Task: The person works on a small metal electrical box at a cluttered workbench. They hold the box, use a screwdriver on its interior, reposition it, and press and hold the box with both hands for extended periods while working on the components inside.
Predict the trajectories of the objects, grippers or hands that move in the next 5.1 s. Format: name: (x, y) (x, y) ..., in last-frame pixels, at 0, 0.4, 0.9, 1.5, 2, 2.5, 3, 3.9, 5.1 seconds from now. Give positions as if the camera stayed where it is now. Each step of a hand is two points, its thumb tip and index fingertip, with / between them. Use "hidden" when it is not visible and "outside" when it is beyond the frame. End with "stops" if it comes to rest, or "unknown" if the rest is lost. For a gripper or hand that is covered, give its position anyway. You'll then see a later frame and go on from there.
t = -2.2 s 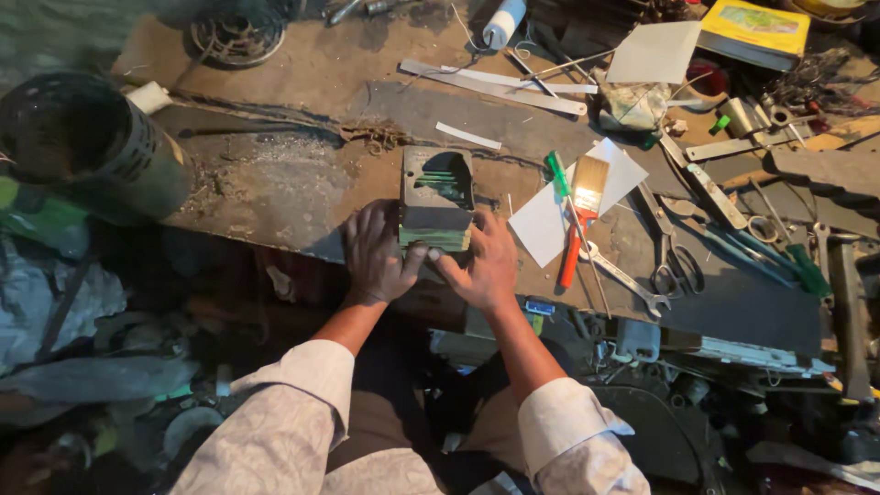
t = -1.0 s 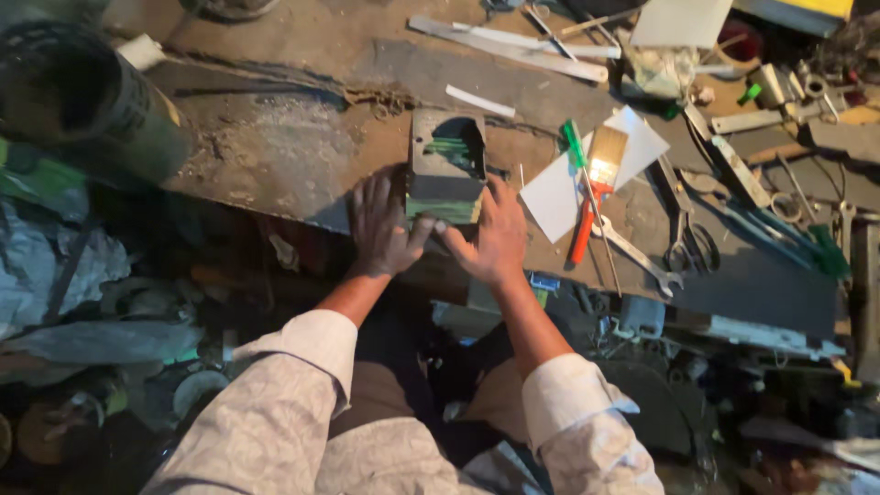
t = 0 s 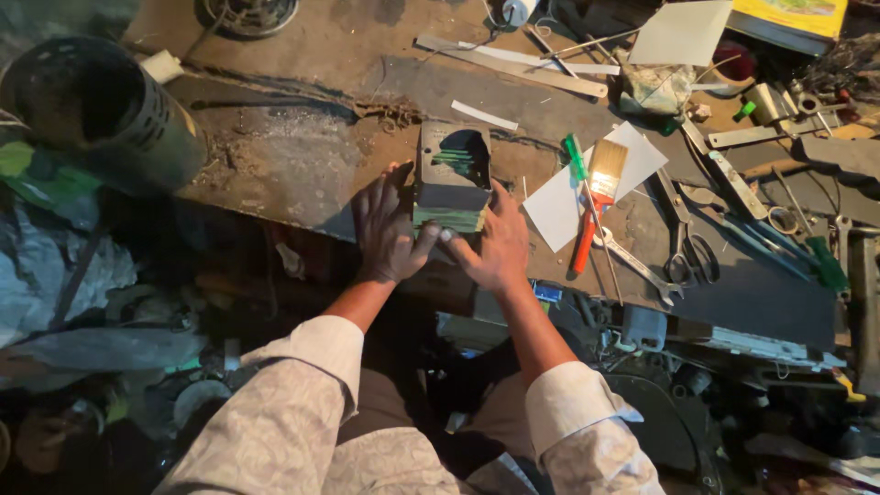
right hand: (446, 237)/(463, 192) (445, 234)/(467, 187) (442, 235)/(463, 188) (446, 236)/(462, 193) (447, 238)/(465, 197) (451, 238)/(465, 199) (454, 240)/(460, 206) (457, 241)/(465, 200) (458, 253)/(464, 194)

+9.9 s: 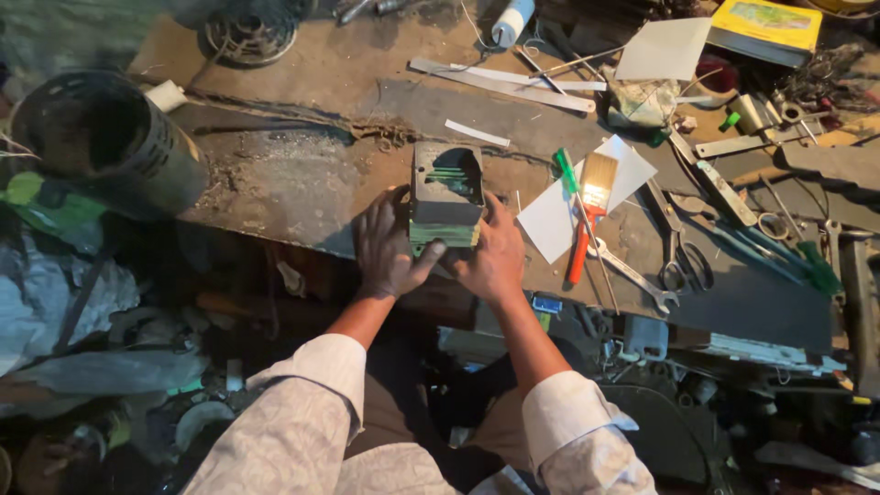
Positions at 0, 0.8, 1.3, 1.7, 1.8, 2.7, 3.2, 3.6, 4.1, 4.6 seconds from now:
left hand: (446, 243)/(417, 194) (447, 243)/(412, 197) (447, 243)/(412, 198) (447, 244)/(420, 200) (446, 244)/(414, 196) (448, 243)/(420, 203) (391, 195)/(392, 187) (418, 224)/(421, 205) (410, 222)/(410, 207) (419, 223)/(410, 204)
right hand: (454, 255)/(456, 205) (450, 255)/(465, 203) (452, 252)/(464, 205) (456, 256)/(458, 211) (455, 254)/(467, 206) (455, 257)/(459, 213) (480, 230)/(478, 217) (470, 222)/(471, 213) (475, 223)/(480, 212) (467, 222)/(476, 213)

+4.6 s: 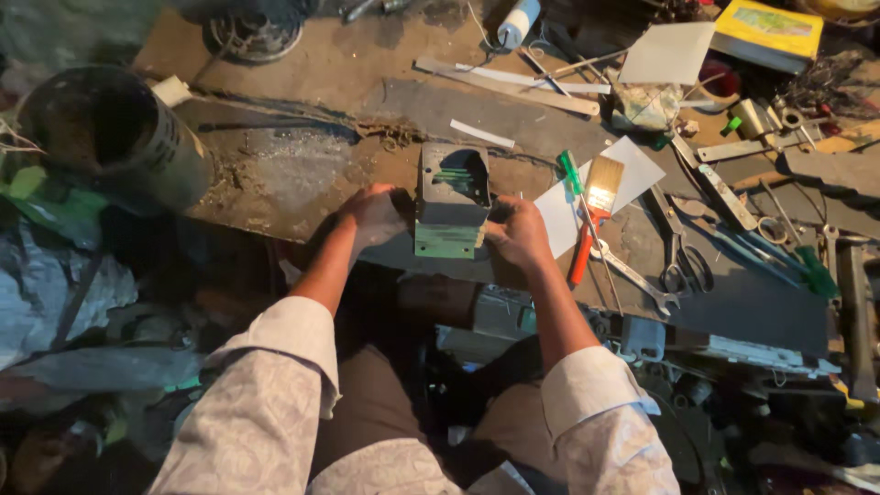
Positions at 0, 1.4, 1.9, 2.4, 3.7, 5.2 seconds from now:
left hand: (420, 222)/(412, 202) (412, 200)/(421, 185) (419, 199)/(414, 193) (422, 207)/(419, 202) (414, 190)/(411, 184) (419, 197)/(417, 184)
right hand: (469, 221)/(477, 212) (482, 219)/(487, 200) (475, 229)/(478, 211) (484, 234)/(477, 213) (456, 260)/(460, 219) (452, 256)/(459, 213)

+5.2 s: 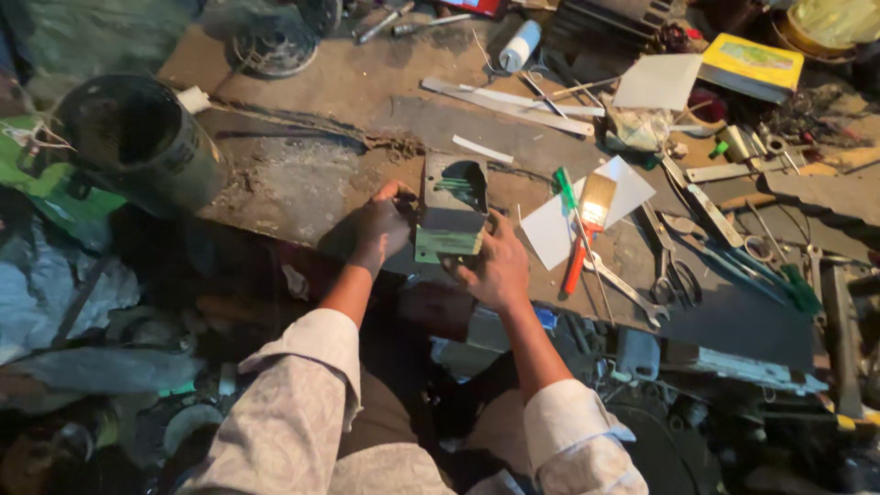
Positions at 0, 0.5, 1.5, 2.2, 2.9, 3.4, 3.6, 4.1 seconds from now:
left hand: (420, 208)/(419, 195) (407, 220)/(413, 210) (409, 223)/(417, 211) (415, 215)/(421, 199) stops

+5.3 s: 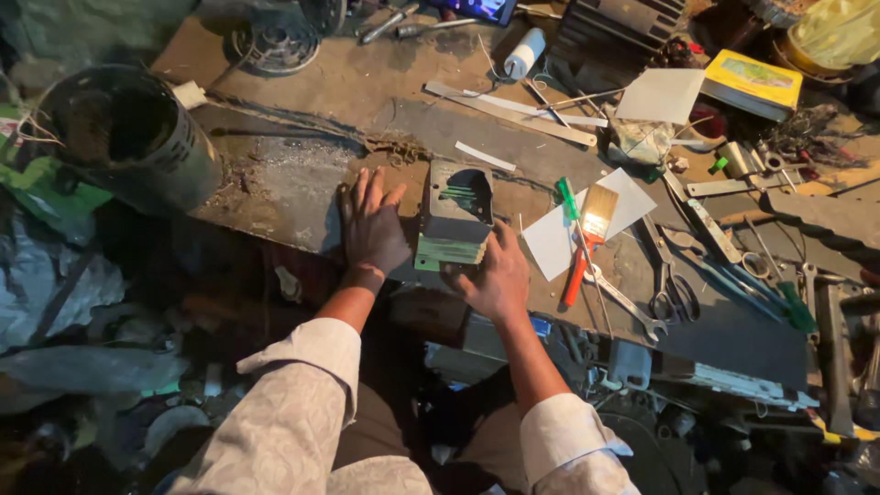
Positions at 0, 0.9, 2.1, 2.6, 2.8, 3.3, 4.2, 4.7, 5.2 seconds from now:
right hand: (450, 270)/(468, 226) (448, 270)/(457, 236) (447, 271)/(457, 238) (449, 268)/(463, 234) (446, 271)/(460, 234) (450, 276)/(455, 239) (451, 271)/(466, 226) (448, 271)/(459, 234) (453, 273)/(464, 236)

